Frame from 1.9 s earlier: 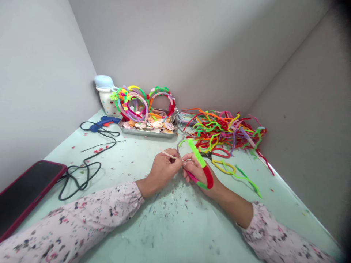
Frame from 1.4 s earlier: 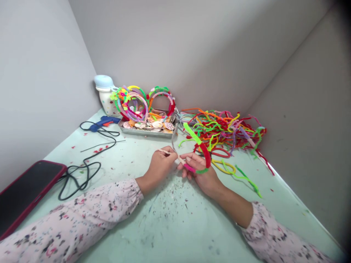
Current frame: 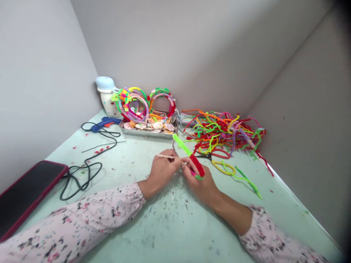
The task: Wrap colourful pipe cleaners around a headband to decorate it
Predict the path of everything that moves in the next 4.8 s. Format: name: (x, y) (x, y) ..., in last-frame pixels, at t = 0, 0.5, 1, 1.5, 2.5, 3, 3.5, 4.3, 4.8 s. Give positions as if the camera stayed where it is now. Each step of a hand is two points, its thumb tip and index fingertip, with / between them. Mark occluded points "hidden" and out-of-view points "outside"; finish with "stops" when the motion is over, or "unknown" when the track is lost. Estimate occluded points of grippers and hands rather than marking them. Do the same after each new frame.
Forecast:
headband wrapped in green, red and pink: (192, 156) (216, 141) (218, 141) (216, 143) (206, 150) (200, 154) (196, 160) (184, 169) (176, 180)
pale pink pipe cleaner: (170, 157) (175, 154) (177, 155) (182, 156) (182, 160) (182, 160) (183, 161) (182, 160) (179, 152)
left hand: (178, 159)/(178, 164) (178, 157)/(182, 159) (182, 155)/(183, 157) (182, 156)/(183, 159) (179, 157)/(180, 161) (178, 159)/(178, 163) (179, 158)/(178, 162) (181, 156)/(181, 158) (179, 154)/(176, 163)
right hand: (185, 167)/(180, 164) (189, 158)/(183, 158) (189, 160)/(184, 158) (189, 160)/(184, 159) (186, 162)/(183, 163) (187, 163)/(183, 162) (187, 165)/(184, 168) (187, 163)/(183, 163) (186, 165)/(181, 162)

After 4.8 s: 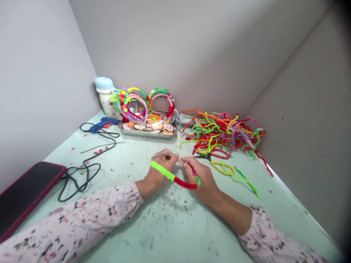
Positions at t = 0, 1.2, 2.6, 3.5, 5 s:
headband wrapped in green, red and pink: (175, 180) (205, 151) (196, 159) (193, 164) (219, 141)
pale pink pipe cleaner: (178, 152) (180, 154) (180, 159) (180, 162) (170, 157)
left hand: (178, 154)/(175, 163) (181, 159)/(180, 155) (177, 157)/(180, 157) (176, 157)/(179, 157) (180, 156)/(175, 165)

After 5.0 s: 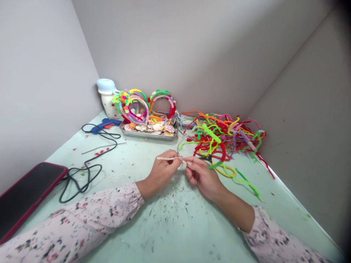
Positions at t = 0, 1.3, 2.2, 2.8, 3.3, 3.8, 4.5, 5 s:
headband wrapped in green, red and pink: (220, 143) (212, 148) (221, 142) (221, 143) (218, 145) (213, 149) (201, 156) (192, 162)
pale pink pipe cleaner: (171, 159) (174, 158) (181, 156) (183, 158) (183, 159) stops
left hand: (181, 157)/(176, 166) (178, 157)/(176, 165) (183, 156)/(184, 157) (183, 156)/(184, 156) (183, 156)/(184, 157) (181, 157)/(183, 159) (179, 157)/(180, 162) (176, 159)/(177, 162)
right hand: (188, 163)/(184, 162) (184, 161)/(180, 160) (190, 161)/(186, 160) (189, 161)/(186, 161) (189, 162)/(184, 161) (187, 163)/(185, 162) (185, 164)/(184, 166) (185, 169)/(182, 165)

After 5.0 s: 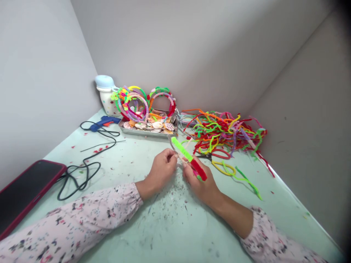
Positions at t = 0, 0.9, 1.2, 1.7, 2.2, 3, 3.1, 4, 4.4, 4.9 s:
headband wrapped in green, red and pink: (192, 161) (192, 160) (186, 169) (186, 167) (183, 174) (183, 177) (182, 178) (172, 186) (191, 163) (199, 159)
pale pink pipe cleaner: (182, 159) (182, 159) (181, 156) (182, 155) (181, 161) (182, 160) (181, 160) (180, 162) (179, 149) (182, 158)
left hand: (176, 158)/(178, 160) (179, 157)/(178, 161) (178, 158)/(178, 160) (179, 158)/(180, 159) (179, 155)/(177, 162) (181, 154)/(178, 161) (182, 154)/(179, 160) (175, 157)/(174, 163) (179, 156)/(178, 159) (179, 158)/(181, 156)
right hand: (185, 168)/(182, 163) (186, 166)/(183, 164) (185, 168)/(182, 163) (186, 166)/(183, 163) (187, 164)/(183, 164) (189, 161)/(186, 167) (189, 161)/(186, 166) (186, 164)/(183, 166) (190, 159)/(187, 166) (190, 160)/(189, 169)

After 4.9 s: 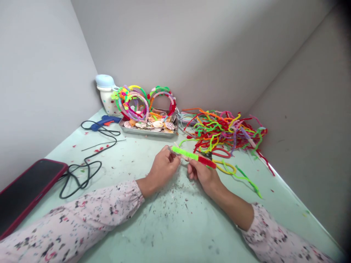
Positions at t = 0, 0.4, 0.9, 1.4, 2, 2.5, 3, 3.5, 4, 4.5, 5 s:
headband wrapped in green, red and pink: (199, 159) (195, 163) (193, 168) (194, 181) (190, 187) (199, 177) (210, 153) (213, 147) (206, 149) (201, 153) (198, 152)
pale pink pipe cleaner: (183, 158) (182, 163) (185, 157) (182, 147) (186, 154) (186, 155) (184, 157) (179, 165) (176, 169) stops
left hand: (180, 157)/(181, 156) (177, 155)/(182, 154) (177, 155)/(182, 154) (180, 154)/(186, 151) (180, 153)/(184, 151) (180, 152)/(184, 152) (181, 153)/(181, 154) (181, 156)/(179, 159) (178, 160)/(177, 164) (178, 161)/(175, 165) (179, 164)/(175, 167)
right hand: (190, 159)/(189, 168) (190, 159)/(188, 163) (191, 157)/(188, 162) (193, 157)/(190, 162) (194, 157)/(189, 160) (193, 156)/(190, 162) (191, 158)/(190, 165) (190, 162)/(191, 167) (190, 163)/(190, 169) stops

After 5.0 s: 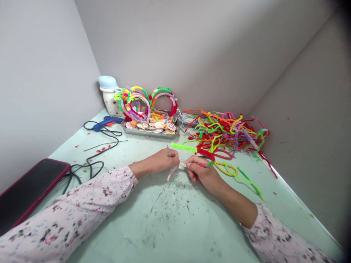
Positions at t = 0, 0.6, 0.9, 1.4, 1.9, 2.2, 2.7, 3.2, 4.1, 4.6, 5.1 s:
headband wrapped in green, red and pink: (198, 150) (199, 151) (215, 140) (224, 141) (228, 138) (229, 141) (220, 146) (207, 149) (189, 155) stops
pale pink pipe cleaner: (175, 169) (176, 167) (179, 159) (182, 162) (188, 164) (191, 162) (184, 159) stops
left hand: (179, 163)/(175, 166) (181, 160)/(176, 165) (178, 155)/(183, 156) (184, 156)/(187, 155) (185, 157)/(189, 155) (185, 156)/(188, 155) (183, 151)/(186, 153) (182, 151)/(184, 155) (178, 153)/(179, 156) stops
right hand: (187, 164)/(188, 169) (189, 162)/(189, 168) (193, 158)/(193, 161) (193, 158)/(193, 161) (193, 159)/(193, 163) (192, 159)/(190, 162) (190, 157)/(185, 163) (187, 158)/(185, 166) (183, 165)/(184, 171) (186, 162)/(186, 171) (186, 161)/(186, 171)

